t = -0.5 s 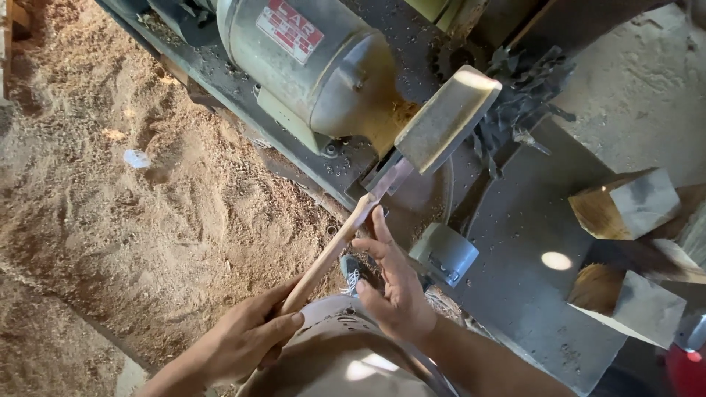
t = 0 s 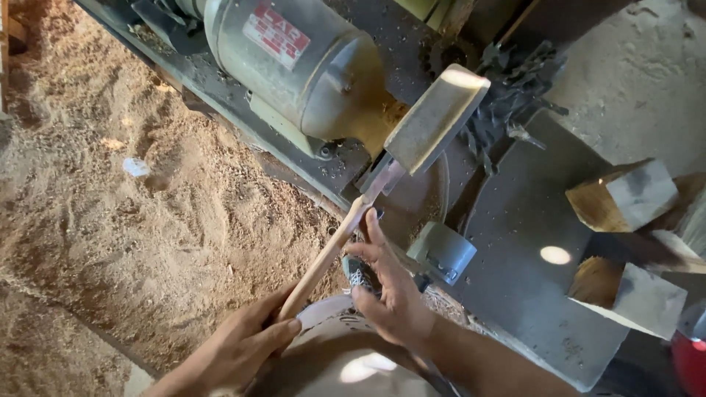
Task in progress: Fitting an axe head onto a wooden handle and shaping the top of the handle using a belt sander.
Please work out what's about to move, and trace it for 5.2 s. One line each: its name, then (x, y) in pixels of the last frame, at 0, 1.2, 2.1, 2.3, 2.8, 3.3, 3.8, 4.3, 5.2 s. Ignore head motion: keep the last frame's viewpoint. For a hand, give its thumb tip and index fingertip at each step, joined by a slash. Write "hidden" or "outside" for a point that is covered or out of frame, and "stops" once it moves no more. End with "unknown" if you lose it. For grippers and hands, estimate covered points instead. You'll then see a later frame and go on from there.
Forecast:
wooden axe handle: (308, 282) (300, 299) (306, 313) (310, 298) (307, 283) (311, 275) (313, 273) (310, 280) (311, 281)
left hand: (295, 323)/(294, 288) (275, 357)/(272, 356) (302, 345)/(311, 283) (308, 324)/(308, 288) (309, 304)/(310, 297) (312, 299)/(313, 292) (309, 301)/(307, 278) (311, 302)/(317, 292) (308, 302)/(313, 291)
right hand: (358, 287)/(343, 254) (352, 314)/(342, 285) (363, 302)/(374, 248) (359, 292)/(370, 234) (363, 280)/(353, 238) (365, 279)/(353, 245) (366, 278)/(352, 255) (371, 281)/(355, 265) (372, 284)/(361, 273)

